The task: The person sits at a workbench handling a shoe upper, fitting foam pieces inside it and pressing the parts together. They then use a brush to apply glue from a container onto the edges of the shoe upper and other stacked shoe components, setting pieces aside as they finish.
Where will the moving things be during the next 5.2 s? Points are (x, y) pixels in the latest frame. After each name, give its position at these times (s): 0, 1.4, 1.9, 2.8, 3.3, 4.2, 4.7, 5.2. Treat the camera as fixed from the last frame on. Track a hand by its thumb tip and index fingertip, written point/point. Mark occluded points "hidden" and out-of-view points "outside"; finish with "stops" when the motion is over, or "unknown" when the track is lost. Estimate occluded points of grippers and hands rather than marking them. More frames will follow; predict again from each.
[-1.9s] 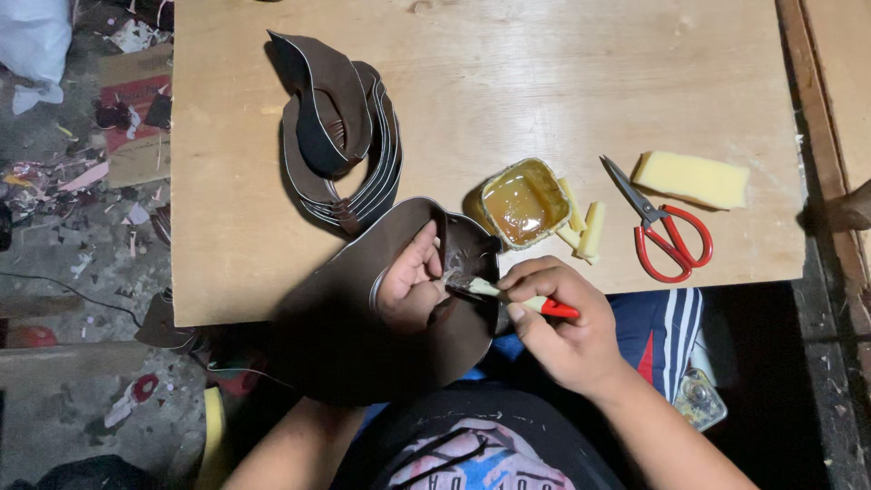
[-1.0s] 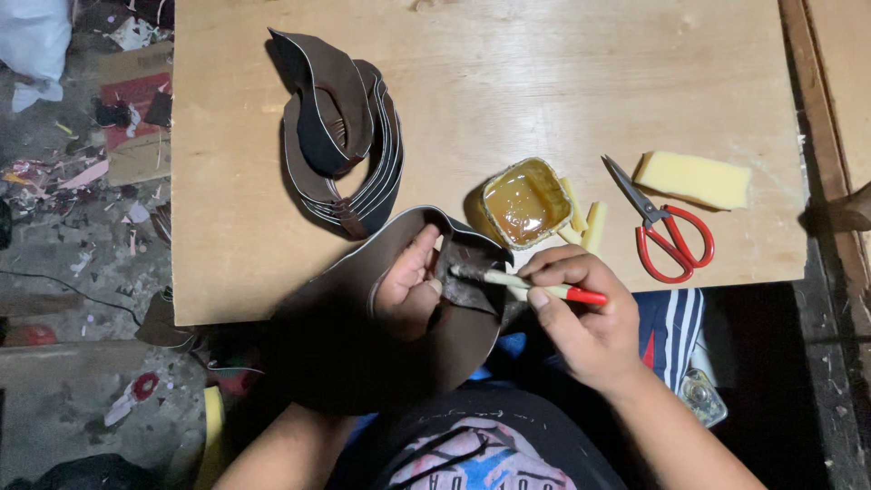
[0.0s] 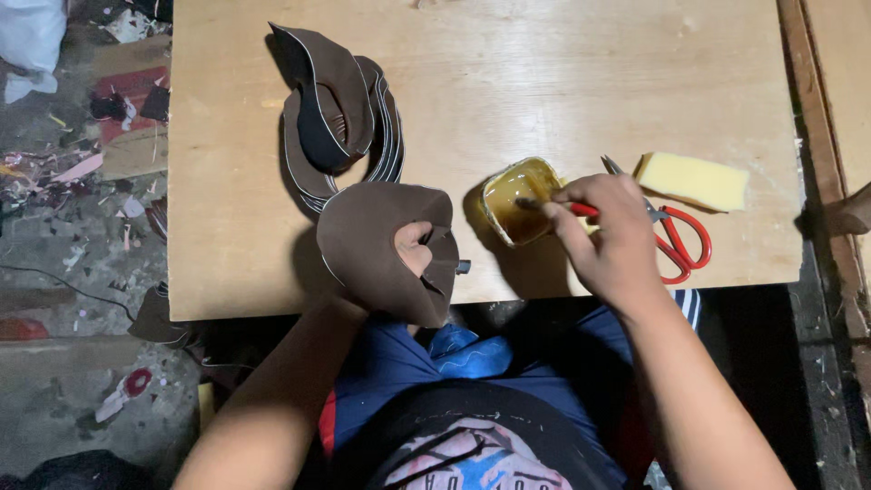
brown and black shoe upper: (386, 250) (390, 243) (388, 221) (403, 220) (408, 240) (404, 234) (407, 237) (404, 280)
red-handled glue brush: (561, 207) (539, 251) (570, 244) (474, 283) (468, 278) (580, 203) (468, 282) (462, 295)
left hand: (415, 239)/(424, 216) (423, 243)/(434, 218) (418, 233)/(428, 214) (432, 235)/(442, 214) (431, 247)/(444, 222) (429, 239)/(442, 212) (432, 244)/(446, 217) (438, 263)/(455, 226)
right hand: (551, 213)/(563, 202) (528, 263)/(538, 251) (564, 256)/(570, 245) (469, 311)/(468, 288) (471, 306)/(475, 293) (568, 231)/(574, 221) (469, 304)/(469, 288) (467, 320)/(467, 306)

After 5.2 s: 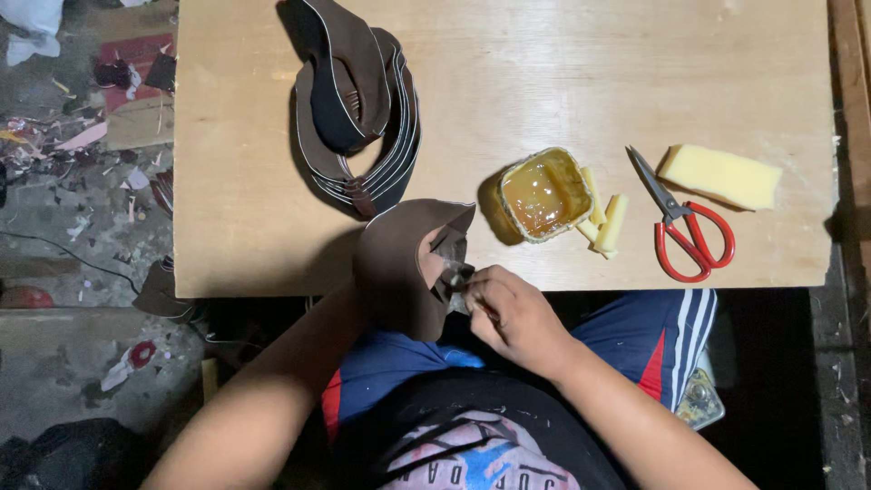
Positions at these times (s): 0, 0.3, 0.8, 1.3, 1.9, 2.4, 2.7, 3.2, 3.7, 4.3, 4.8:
brown and black shoe upper: (411, 265) (405, 276) (407, 281) (414, 272) (418, 252) (386, 257) (369, 255) (406, 288) outside outside outside
red-handled glue brush: (471, 283) (469, 276) (482, 276) (478, 281) (489, 282) (467, 267) (607, 242) (590, 258) (555, 10) hidden hidden
left hand: (446, 250)/(466, 213) (434, 264)/(453, 222) (432, 266)/(451, 221) (445, 260)/(465, 218) (456, 239)/(478, 201) (424, 243)/(446, 205) (420, 247)/(435, 207) (456, 283)/(478, 256) (363, 259)/(386, 241) (347, 270)/(291, 223) (328, 225)/(330, 209)
right hand: (475, 308)/(475, 295) (476, 301)/(473, 287) (485, 313)/(487, 298) (482, 309)/(483, 291) (486, 290)/(491, 279) (472, 295)/(468, 280) (616, 248)/(625, 244) (564, 266)/(559, 219) (523, 3)/(518, 2) (447, 17)/(445, 18) (398, 158)/(388, 133)

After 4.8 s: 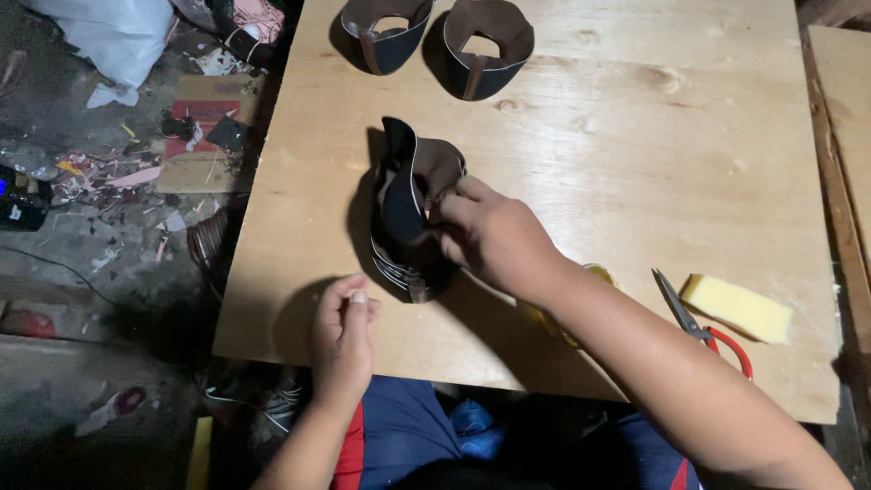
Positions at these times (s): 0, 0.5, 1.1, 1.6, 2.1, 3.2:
red-handled glue brush: hidden (571, 370) (556, 362) (593, 340) (592, 299) (522, 364)
brown and black shoe upper: (419, 184) (394, 309) (428, 404) (408, 358) (404, 352) (409, 358)
left hand: (360, 296)/(363, 280) (429, 330)/(446, 306) (514, 391)/(486, 328) (468, 328)/(466, 318) (462, 323)/(465, 301) (449, 344)/(479, 318)
right hand: (446, 250)/(442, 229) (534, 365)/(529, 349) (518, 362)/(518, 330) (574, 332)/(576, 310) (591, 307)/(594, 286) (525, 380)/(526, 362)

